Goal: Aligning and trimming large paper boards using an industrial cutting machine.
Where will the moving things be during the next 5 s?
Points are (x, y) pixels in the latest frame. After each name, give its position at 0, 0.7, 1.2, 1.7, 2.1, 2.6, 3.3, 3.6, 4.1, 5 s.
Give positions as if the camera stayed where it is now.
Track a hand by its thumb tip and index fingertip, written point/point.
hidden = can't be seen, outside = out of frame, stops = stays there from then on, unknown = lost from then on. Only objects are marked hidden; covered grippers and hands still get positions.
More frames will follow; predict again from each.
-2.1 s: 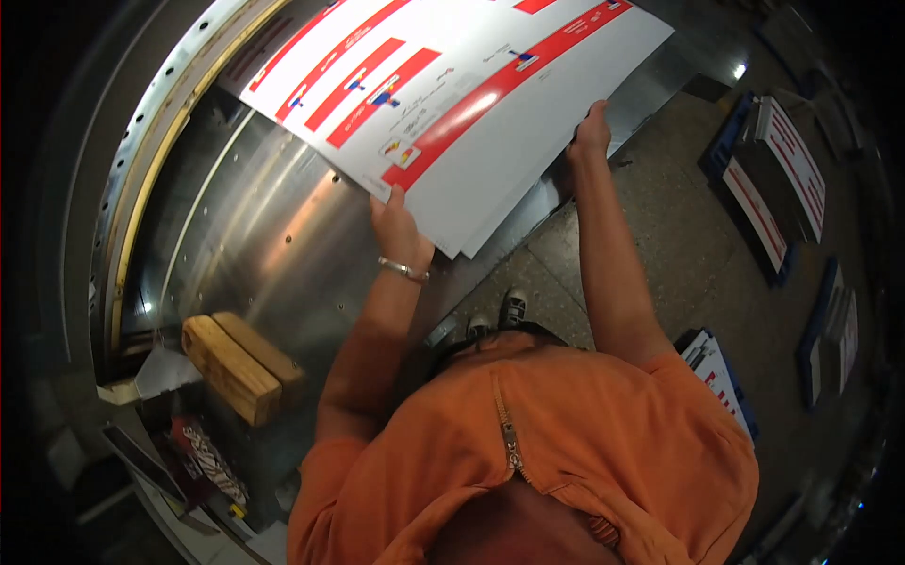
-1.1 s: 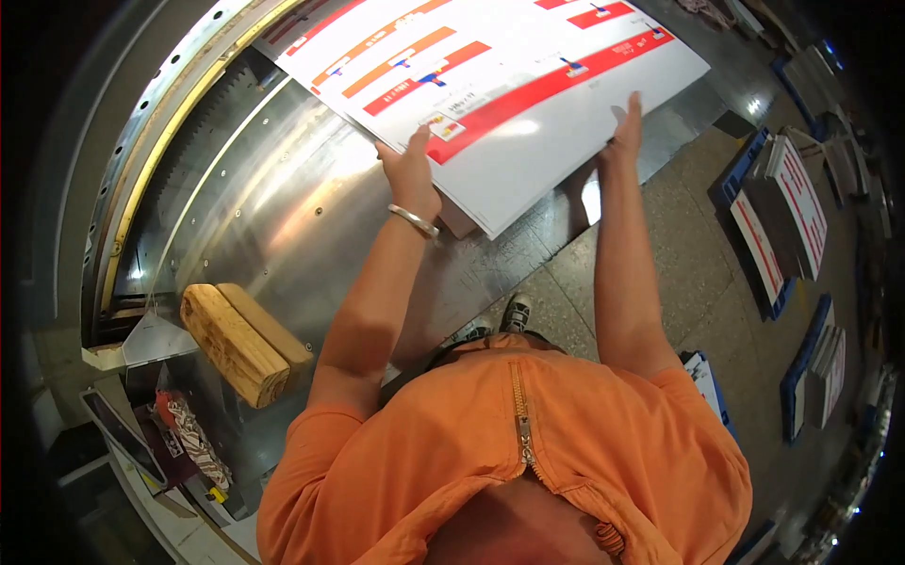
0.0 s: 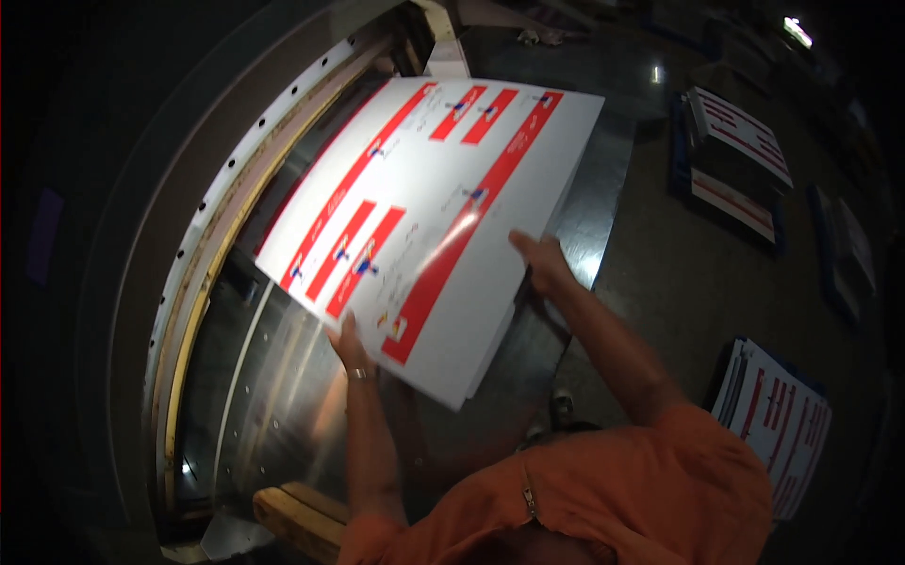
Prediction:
stack of red-and-white printed boards: (417, 198) (414, 221) (401, 202) (410, 205) (408, 196) (405, 189) (412, 206) (398, 239) (399, 253) (378, 242)
left hand: (346, 312)/(335, 310) (344, 311)/(333, 303) (346, 309)/(333, 303) (333, 303)/(322, 288) (333, 302)/(330, 299) (334, 299)/(331, 299) (346, 303)/(329, 299) (347, 342)/(325, 344) (443, 383)/(414, 363) (425, 394)/(394, 371)
right hand: (511, 233)/(510, 233) (469, 285)/(467, 273) (440, 326)/(436, 319) (428, 331)/(431, 316) (416, 318)/(418, 310) (408, 352)/(401, 333) (422, 337)/(423, 332) (453, 324)/(453, 326) (465, 320)/(473, 325) (461, 326)/(466, 328)

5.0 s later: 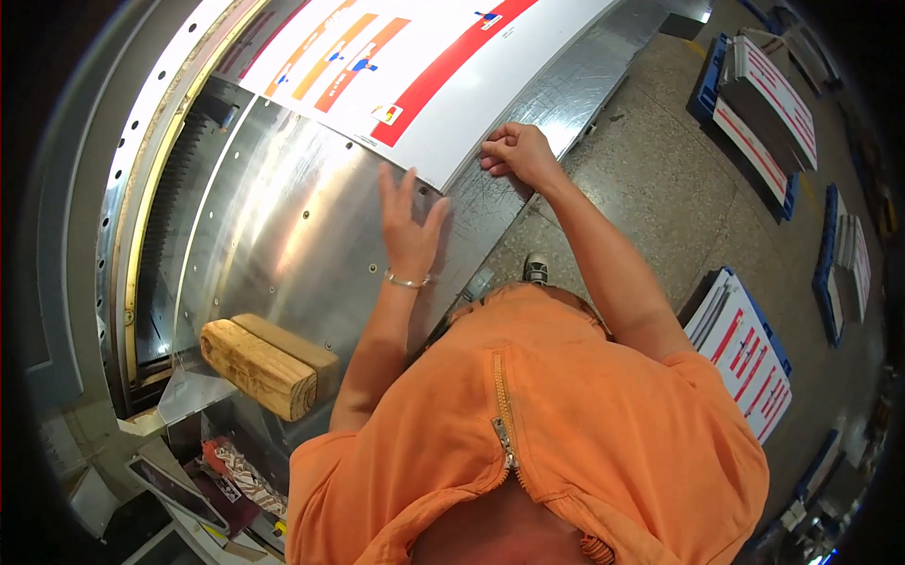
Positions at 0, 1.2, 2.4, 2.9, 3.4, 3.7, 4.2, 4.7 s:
stack of red-and-white printed boards: (403, 49) (437, 42) stops
wooden block: (257, 367) (339, 319) (457, 176) (481, 159) (506, 136) (534, 109) (576, 69) (579, 89)
left hand: (435, 203)/(408, 173) (366, 404)/(326, 349) (485, 255)/(449, 207) (504, 235)/(469, 187) (517, 221)/(484, 173) (520, 204)/(494, 154) (549, 158)/(528, 104) (510, 172)/(498, 118)
right hand: (485, 144)/(489, 147) (369, 347)/(317, 364) (530, 191)/(462, 148) (546, 178)/(478, 130) (553, 167)/(489, 118) (561, 158)/(504, 101) (579, 129)/(534, 63) (560, 144)/(526, 78)

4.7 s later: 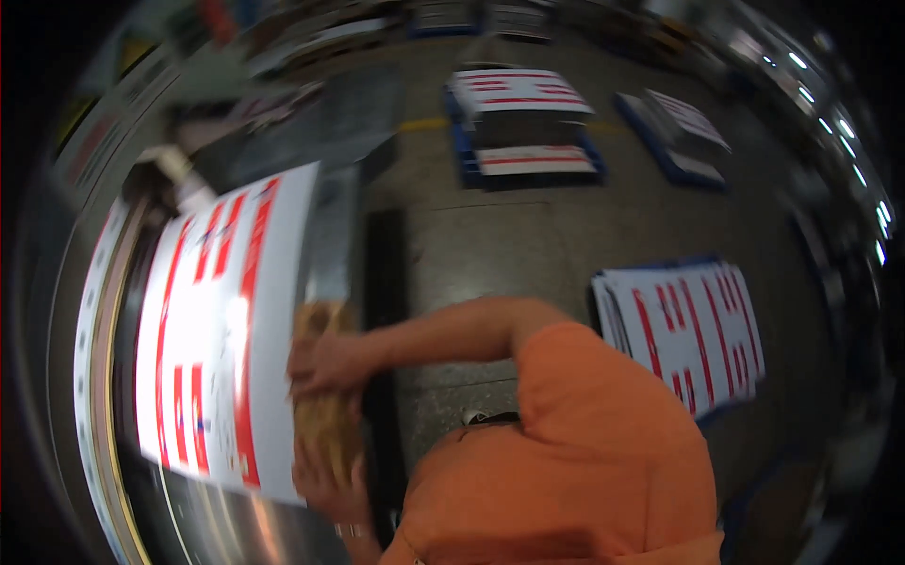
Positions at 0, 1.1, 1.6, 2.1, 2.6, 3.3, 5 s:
wooden block: (325, 391) (344, 498) (338, 549) outside (312, 563) (262, 543) (283, 558)
left hand: (346, 463)/(306, 442) (265, 500)/(242, 479) (304, 506)/(283, 477) (316, 511)/(318, 477) outside/(261, 541) (219, 525)/(212, 522) (370, 554)/(322, 558)
right hand: (358, 415)/(295, 398) (326, 547)/(293, 524) (368, 539)/(324, 517) (373, 554)/(336, 537) outside/(342, 560) outside/(290, 553) (317, 405)/(319, 386)

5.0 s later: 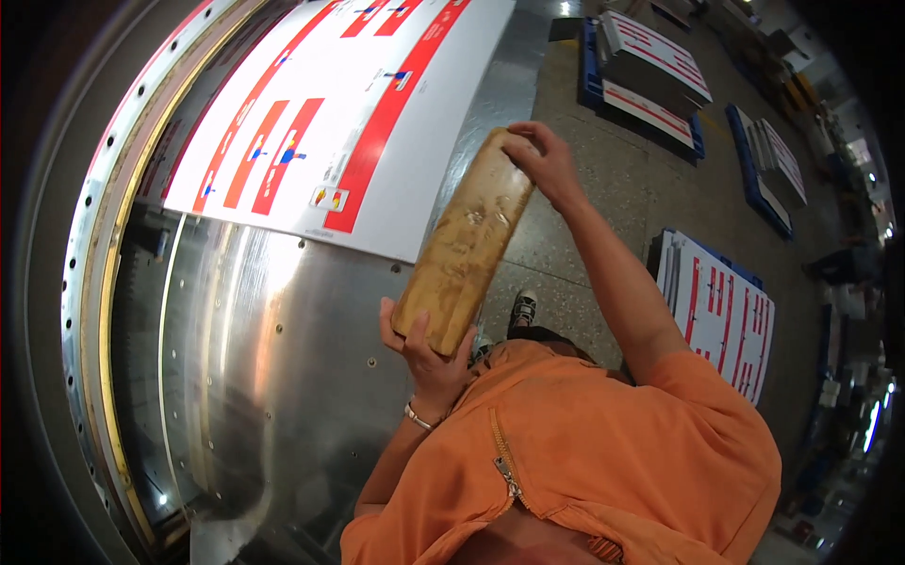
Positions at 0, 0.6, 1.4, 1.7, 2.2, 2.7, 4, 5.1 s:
wooden block: (470, 240) (424, 226) hidden hidden (287, 458) stops
stack of red-and-white printed boards: (721, 318) (721, 318) (721, 318) (721, 318) (721, 318) (721, 318) (721, 318) (701, 339)
left hand: (468, 337)/(423, 317) (435, 331)/(396, 307) (361, 408)/(337, 376) (349, 410)/(325, 394) (362, 356)/(297, 312) (441, 249)/(412, 214) (395, 230)/(382, 205) (632, 384)/(627, 378)
right hand: (504, 147)/(504, 137) (477, 147)/(495, 140) (390, 402)/(385, 380) (404, 406)/(393, 388) (452, 432)/(429, 416) (459, 419)/(434, 404) (605, 396)/(606, 393) (680, 399)/(674, 402)

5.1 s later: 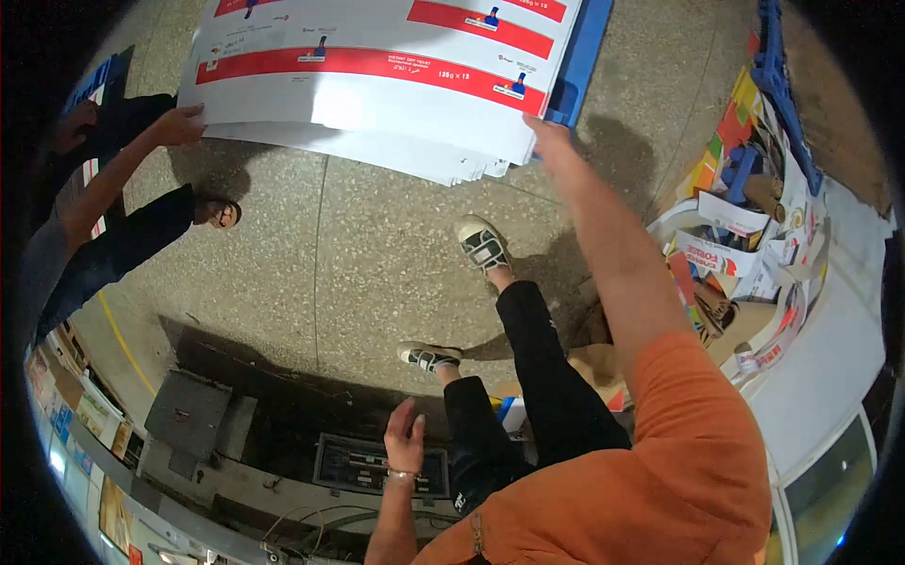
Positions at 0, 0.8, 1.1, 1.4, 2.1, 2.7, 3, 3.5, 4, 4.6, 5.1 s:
stack of red-and-white printed boards: (382, 49) (103, 140) hidden hidden hidden hidden hidden hidden (319, 540) (300, 304) outside
left hand: (421, 416)/(413, 401) (347, 206)/(363, 195) (356, 247)/(360, 243) (368, 359)/(369, 352) (318, 425)/(316, 412) (284, 527)/(275, 503) outside/(296, 551) (398, 543)/(382, 531) (391, 496)/(392, 492) (385, 420)/(378, 402) (371, 421)/(369, 405)
right hand: (521, 115)/(524, 118) (392, 173)/(402, 174) (434, 173)/(417, 167) (511, 114)/(492, 111) (502, 139)/(484, 144) (476, 144)/(462, 155) (463, 148)/(450, 156) (463, 203)/(444, 204) (459, 279)/(438, 274) (488, 294)/(478, 305) unknown

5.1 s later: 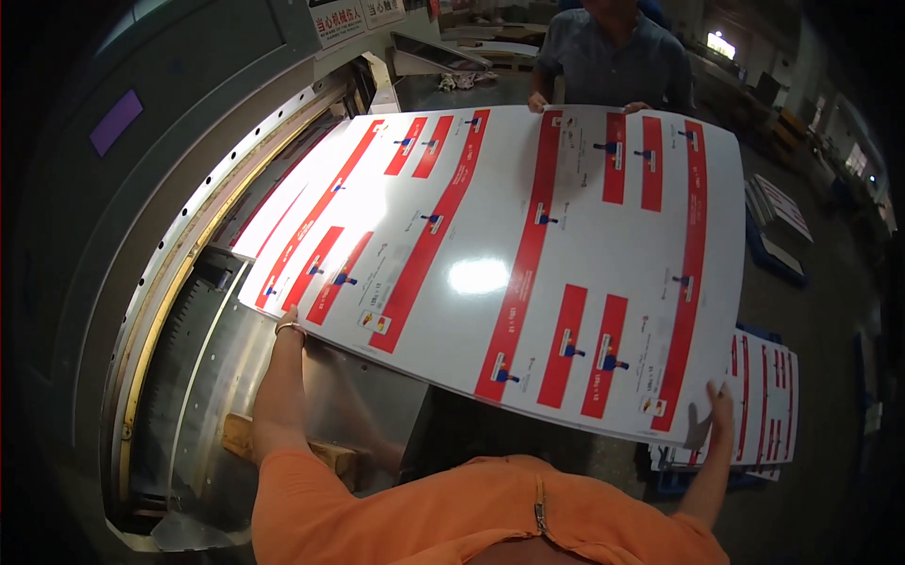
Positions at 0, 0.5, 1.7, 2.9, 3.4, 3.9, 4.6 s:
stack of red-and-white printed boards: (502, 254) (524, 266) (593, 278) (602, 328) (610, 349) (604, 340) (611, 325)
left hand: (289, 300)/(299, 304) (374, 350)/(382, 349) (456, 306)/(419, 310) (546, 350)/(495, 355) (554, 384)/(518, 368) (550, 384)/(515, 373) (522, 402)/(527, 373)
right hand: (711, 380)/(729, 376) (704, 397)/(695, 388) (644, 357)/(631, 353) (637, 381)/(619, 375) (658, 405)/(663, 370) (643, 398)/(644, 387) (651, 378)/(642, 370)

